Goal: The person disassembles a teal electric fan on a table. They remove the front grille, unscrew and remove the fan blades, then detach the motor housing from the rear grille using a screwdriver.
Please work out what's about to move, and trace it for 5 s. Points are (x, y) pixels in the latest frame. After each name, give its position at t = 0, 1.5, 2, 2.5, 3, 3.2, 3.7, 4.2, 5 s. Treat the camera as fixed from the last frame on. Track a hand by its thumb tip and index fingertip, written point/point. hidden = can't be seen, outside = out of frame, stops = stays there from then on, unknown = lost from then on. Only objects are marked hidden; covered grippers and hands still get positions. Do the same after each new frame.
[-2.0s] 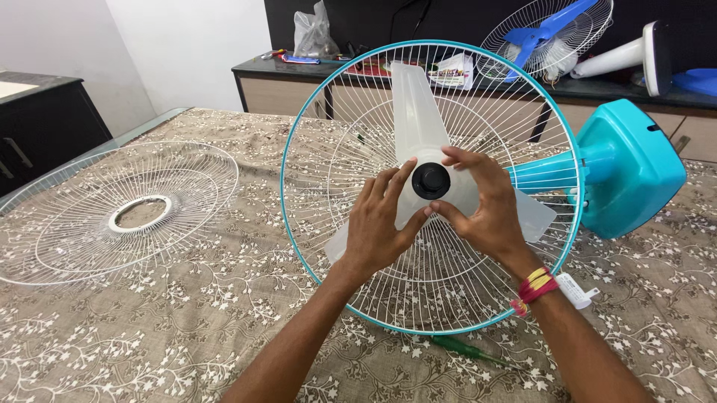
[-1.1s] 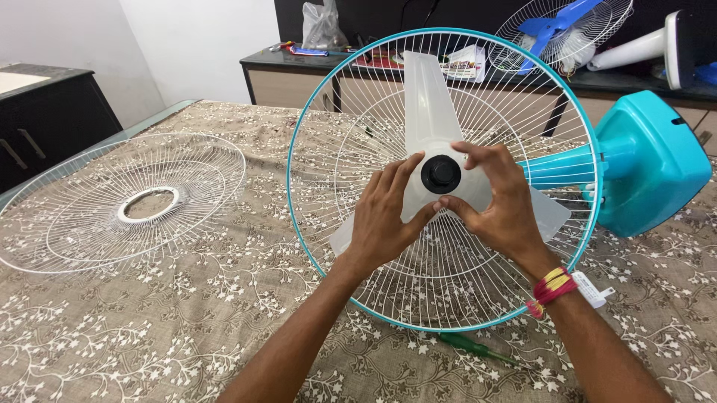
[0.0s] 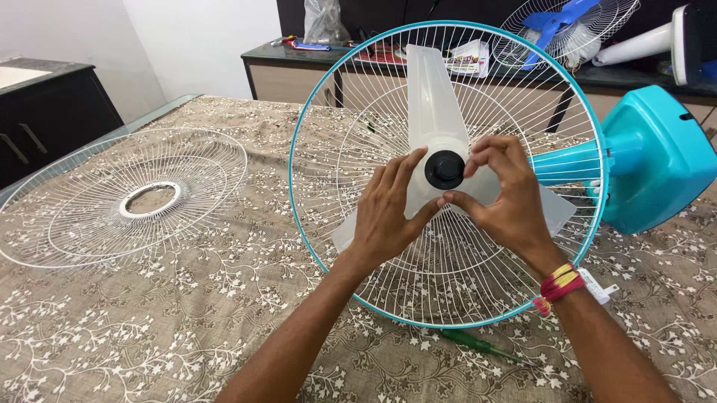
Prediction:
left hand: (447, 205)/(420, 148) (447, 204)/(423, 147) (444, 199)/(440, 153) (437, 202)/(429, 147) (436, 199)/(433, 152) (435, 200)/(435, 155) (424, 197)/(439, 154) (424, 201)/(419, 146) (423, 201)/(435, 156)
right hand: (437, 203)/(461, 168) (440, 203)/(463, 154) (440, 202)/(456, 149) (439, 200)/(469, 154) (441, 203)/(455, 148) (442, 203)/(465, 142) (441, 202)/(454, 153) (440, 204)/(461, 147) (445, 202)/(451, 151)

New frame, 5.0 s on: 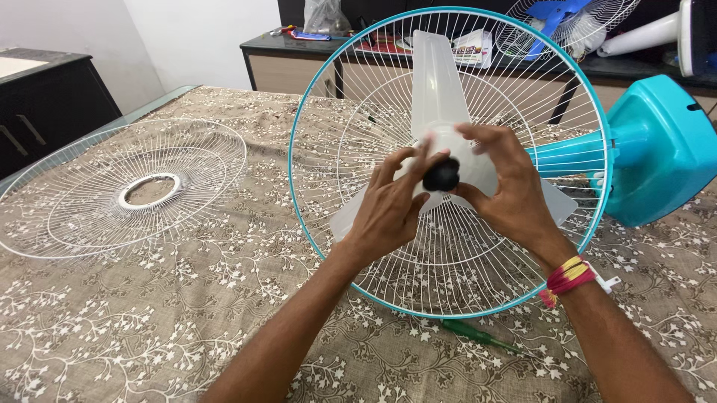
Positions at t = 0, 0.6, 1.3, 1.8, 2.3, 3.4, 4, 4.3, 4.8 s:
black round blade cap: (441, 174) (346, 388) (402, 264) (443, 170) (263, 106) (179, 199) stops
left hand: (424, 194)/(437, 147) (405, 201)/(454, 171) (423, 189)/(453, 166) (419, 161)/(434, 155) (249, 111)/(235, 95) (223, 123)/(217, 118) (465, 158)/(430, 164) (460, 161)/(433, 167) (459, 161)/(432, 164)
right hand: (447, 194)/(453, 142) (445, 190)/(443, 145) (379, 352)/(342, 342) (449, 187)/(454, 176) (470, 171)/(478, 148) (463, 185)/(480, 136) (462, 169)/(478, 139) (461, 171)/(471, 139) (459, 176)/(472, 138)

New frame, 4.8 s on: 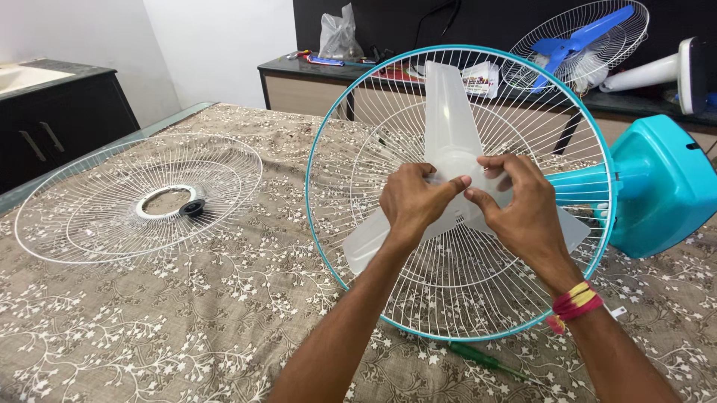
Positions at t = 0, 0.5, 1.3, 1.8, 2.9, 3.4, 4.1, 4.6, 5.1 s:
translucent white three-blade fan rotor: (460, 185) (460, 182) (439, 150) (278, 141) (134, 177) (133, 205) (169, 198) (163, 199) (149, 205)
left hand: (467, 184)/(440, 185) (469, 181)/(443, 186) (443, 149)/(409, 135) (297, 134)/(262, 131) (134, 176)/(145, 180) (110, 212)/(127, 211) (150, 223)/(169, 207) (221, 215)/(207, 197) (172, 227)/(185, 212)
right hand: (467, 198)/(481, 163) (465, 196)/(480, 159) (477, 178)/(497, 123) (465, 196)/(474, 158) (466, 219)/(479, 185) stops

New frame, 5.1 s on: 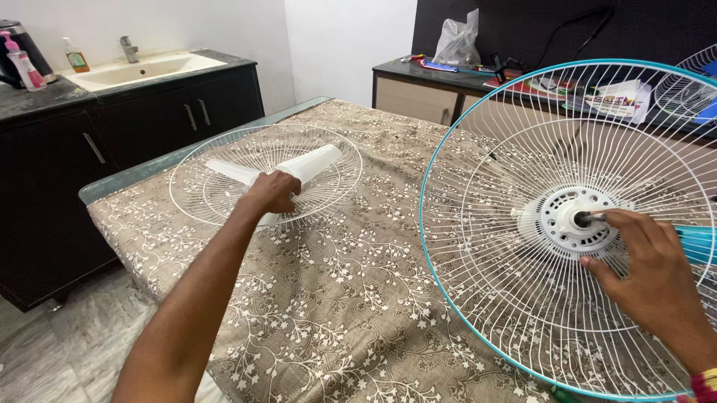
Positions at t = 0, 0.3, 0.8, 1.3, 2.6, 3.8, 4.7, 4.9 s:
left hand: (283, 206)/(295, 195) (287, 189)/(295, 191) (316, 184)/(323, 176) (483, 182)/(489, 177) (575, 249)/(567, 205) (585, 232)/(540, 218) (573, 226)/(563, 196) (575, 226)/(551, 207)
right hand: (581, 266)/(608, 221) (579, 265)/(603, 222) (579, 264)/(597, 220) (573, 246)/(603, 212) (598, 232)/(612, 226) (572, 239)/(588, 208) (588, 231)/(585, 210) (594, 221)/(589, 211)

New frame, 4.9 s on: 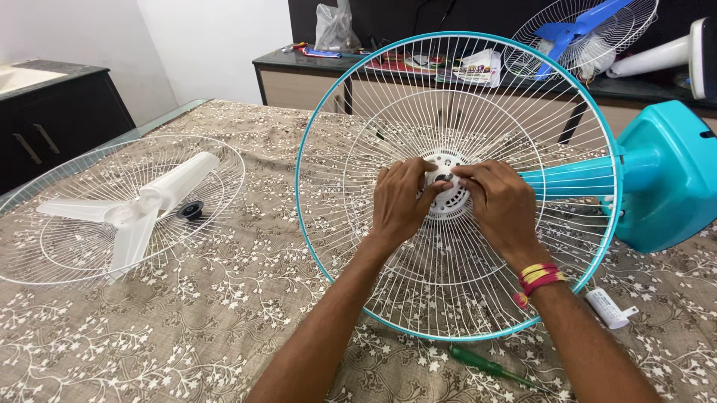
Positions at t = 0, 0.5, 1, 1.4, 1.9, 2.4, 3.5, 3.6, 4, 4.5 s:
left hand: (450, 187)/(430, 173) (444, 190)/(417, 194) (445, 185)/(431, 165) (443, 185)/(424, 187) (444, 187)/(435, 165) (443, 182)/(424, 184) (446, 171)/(427, 179) (446, 174)/(429, 179) (446, 180)/(435, 153) (445, 179)/(440, 162)
right hand: (462, 179)/(457, 171) (448, 202)/(447, 169) (458, 185)/(458, 166) (445, 204)/(450, 169) (463, 181)/(457, 166) (455, 197)/(453, 173) (433, 206)/(458, 163) (435, 202)/(458, 163) (450, 202)/(465, 156) (436, 203)/(460, 172)

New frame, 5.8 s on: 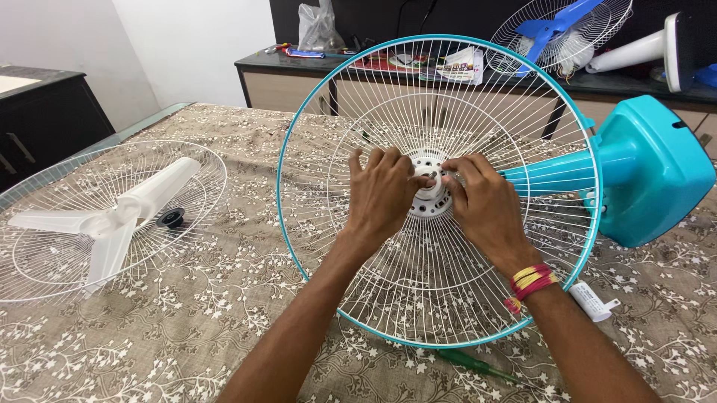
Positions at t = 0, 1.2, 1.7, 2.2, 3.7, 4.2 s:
left hand: (431, 182)/(410, 176) (428, 184)/(404, 183) (431, 185)/(424, 167) (430, 183)/(410, 179) (432, 186)/(433, 153) (428, 187)/(407, 175)
right hand: (444, 179)/(447, 171) (444, 204)/(445, 156) (437, 192)/(444, 165) (431, 208)/(444, 170) (424, 207)/(446, 166) (458, 189)/(451, 168)

